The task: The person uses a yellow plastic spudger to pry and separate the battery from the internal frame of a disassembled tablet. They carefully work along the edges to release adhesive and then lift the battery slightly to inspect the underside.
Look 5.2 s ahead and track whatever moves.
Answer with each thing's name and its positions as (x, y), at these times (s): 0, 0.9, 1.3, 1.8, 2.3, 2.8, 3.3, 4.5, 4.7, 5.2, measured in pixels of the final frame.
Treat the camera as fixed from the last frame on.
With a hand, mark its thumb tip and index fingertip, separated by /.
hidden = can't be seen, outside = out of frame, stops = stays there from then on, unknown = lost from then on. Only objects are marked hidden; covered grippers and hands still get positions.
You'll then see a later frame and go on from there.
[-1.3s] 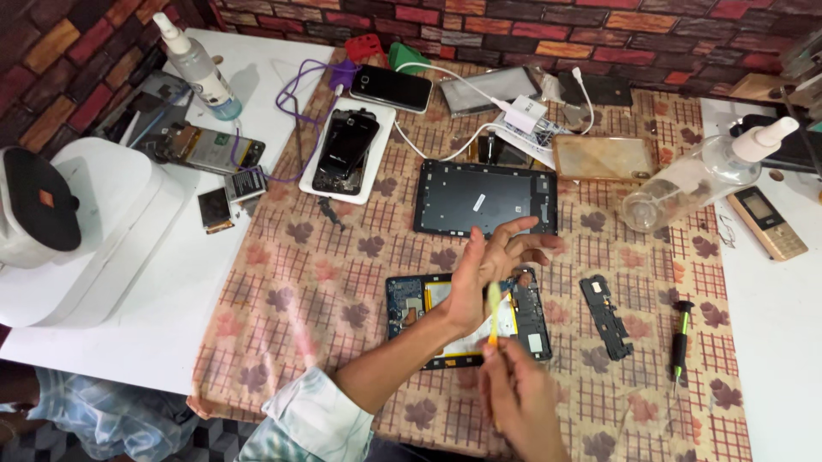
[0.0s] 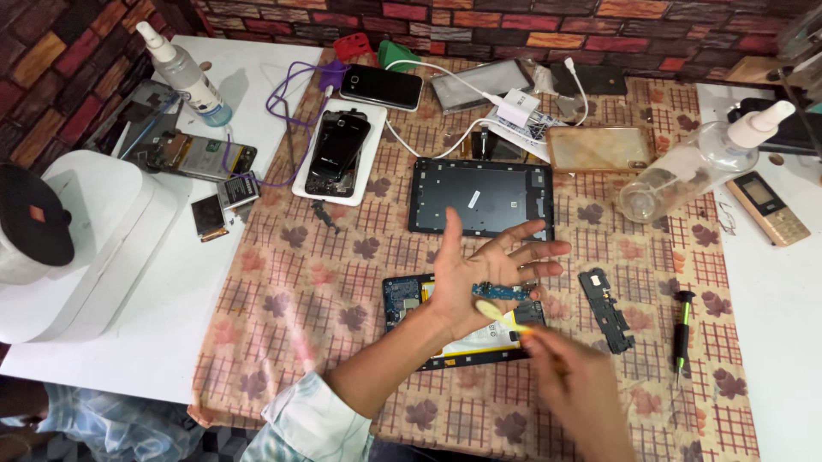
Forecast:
yellow toothbrush: (519, 329) (533, 323) (533, 322) (528, 319) (495, 332) (488, 328) (490, 331) (499, 332) (498, 331) (491, 339)
left hand: (446, 210)/(545, 228) (459, 215)/(557, 235) (462, 217)/(561, 240) (463, 219)/(563, 239) (454, 223)/(553, 228) (448, 225)/(545, 226) (444, 224)/(536, 222) (458, 227)/(552, 237) (453, 225)/(549, 234) (449, 223)/(549, 228)
right hand: (530, 344)/(527, 329) (554, 337)/(553, 313) (554, 334)/(552, 312) (547, 331)/(549, 311) (500, 352)/(488, 360) (484, 351)/(473, 370) (497, 352)/(486, 374) stops

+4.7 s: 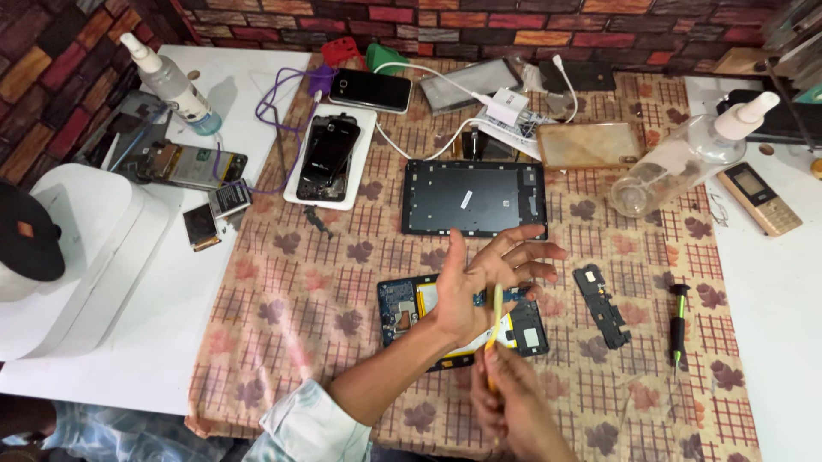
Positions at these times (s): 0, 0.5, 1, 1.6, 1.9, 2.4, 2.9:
yellow toothbrush: (496, 332) (489, 341) (485, 333) (499, 331) (516, 327) (527, 320) (597, 320)
small blue circuit board: (501, 296) (497, 297) (498, 295) (501, 298) (498, 304) (508, 307) (551, 331)
left hand: (444, 229)/(541, 233) (439, 227)/(541, 227) (442, 232)/(543, 233) (444, 235)/(544, 235) (473, 246)/(550, 240) (492, 255)/(551, 238) (568, 308)/(579, 284)
right hand: (490, 355)/(478, 377) (491, 357)/(480, 376) (481, 364)/(470, 385) (494, 362)/(482, 378) (516, 347)/(502, 365) (509, 346)/(490, 362) (544, 330)/(541, 344)

